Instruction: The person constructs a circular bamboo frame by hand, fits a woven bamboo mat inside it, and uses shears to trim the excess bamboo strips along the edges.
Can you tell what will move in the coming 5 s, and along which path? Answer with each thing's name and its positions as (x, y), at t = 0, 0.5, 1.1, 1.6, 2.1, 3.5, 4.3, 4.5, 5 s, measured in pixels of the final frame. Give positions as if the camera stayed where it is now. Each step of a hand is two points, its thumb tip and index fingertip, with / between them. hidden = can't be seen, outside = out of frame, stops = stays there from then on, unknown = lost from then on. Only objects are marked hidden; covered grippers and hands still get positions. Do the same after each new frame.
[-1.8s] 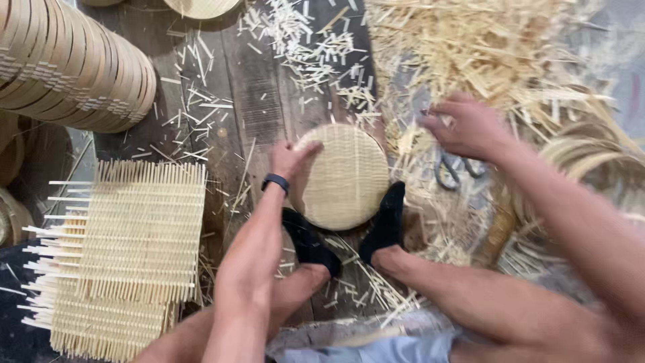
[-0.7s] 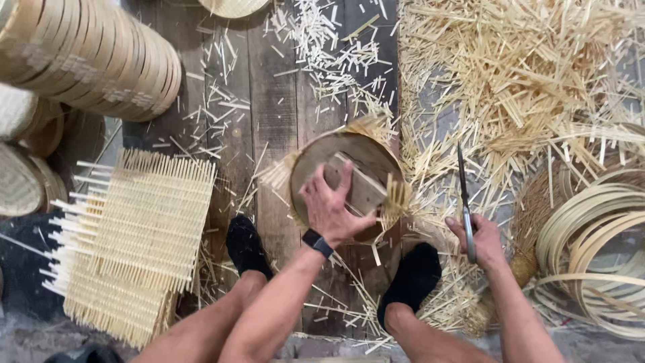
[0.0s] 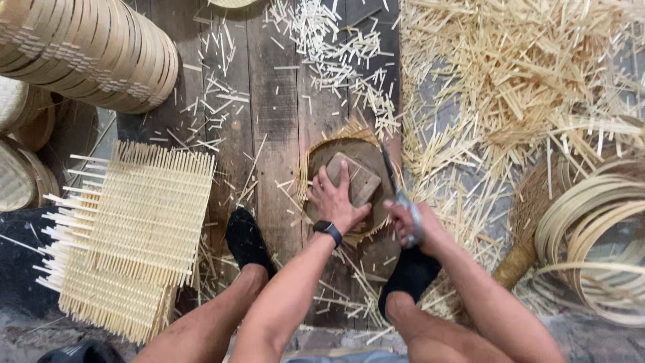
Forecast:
large metal shears: (400, 197) (418, 179) (418, 173) (413, 173) (423, 174) (410, 177) (408, 184) (423, 187) (412, 183)
round woven bamboo tray: (350, 185) (362, 192) (361, 196) (361, 199) (358, 199) (354, 202) stops
round wooden mold with block handle: (350, 183) (362, 189) (364, 194) (362, 196) (359, 197) (356, 201) stops
left hand: (368, 208)/(343, 158) (371, 222)/(366, 165) (356, 230)/(375, 176) (382, 214)/(350, 163) (363, 231)/(368, 169) (360, 238)/(373, 174) (375, 220)/(349, 164) (366, 228)/(359, 167) (344, 241)/(377, 186)
right hand: (389, 200)/(395, 215) (425, 194)/(445, 188) (428, 181)/(445, 174) (423, 185)/(444, 175) (426, 182)/(442, 176) (418, 178)/(430, 177) (413, 185)/(432, 183) (422, 185)/(437, 184) (415, 190)/(424, 177)

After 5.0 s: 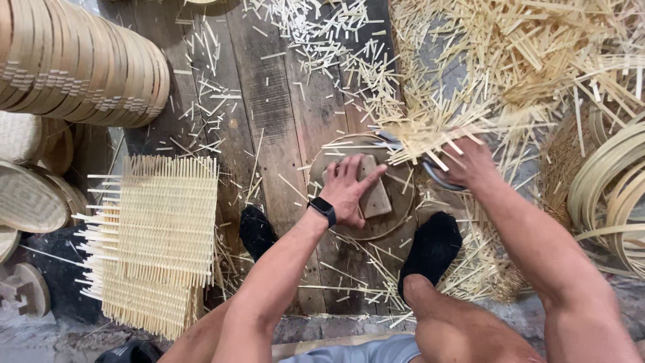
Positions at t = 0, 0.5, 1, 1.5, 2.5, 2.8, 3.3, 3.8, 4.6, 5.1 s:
large metal shears: (423, 158) (408, 155) (517, 120) (510, 111) stops
round woven bamboo tray: (362, 187) (359, 188) (365, 189) (369, 196) (371, 174) (375, 172) (369, 165) (385, 140) (336, 166) (310, 31)
round wooden mold with block handle: (363, 187) (360, 187) (365, 192) (371, 198) (369, 173) (374, 172) (368, 166) (400, 160) (434, 178) (480, 180)
left hand: (358, 226)/(385, 167) (381, 213)/(360, 156) (364, 153)/(342, 127) (388, 148)/(381, 143) (325, 189)/(330, 191) (338, 193)/(338, 197) (348, 203)/(350, 200) (366, 173)/(358, 145) (291, 168)/(287, 171) (283, 76)/(286, 72)
right hand: (432, 165)/(441, 149) (428, 159)/(441, 147) (501, 137)/(509, 134) (414, 185)/(421, 186) (415, 193)/(412, 197) (416, 191)/(415, 197) (411, 190)/(417, 186) (378, 189)/(435, 131) (453, 203)/(465, 153) (497, 199)/(521, 156)

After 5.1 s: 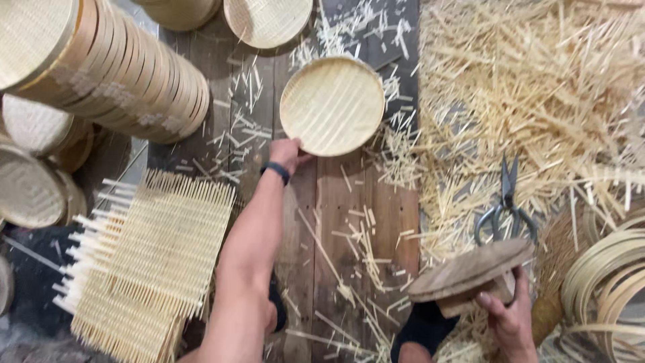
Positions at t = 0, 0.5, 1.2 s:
round woven bamboo tray: (332, 106) (349, 12) (349, 12)
round wooden mold with block handle: (471, 275) (439, 263) (350, 226)
left hand: (302, 140)/(305, 137) (382, 204)/(377, 205) (198, 243)/(185, 234)
right hand: (485, 298)/(508, 259) (462, 287)/(466, 250) (402, 257)/(398, 253)

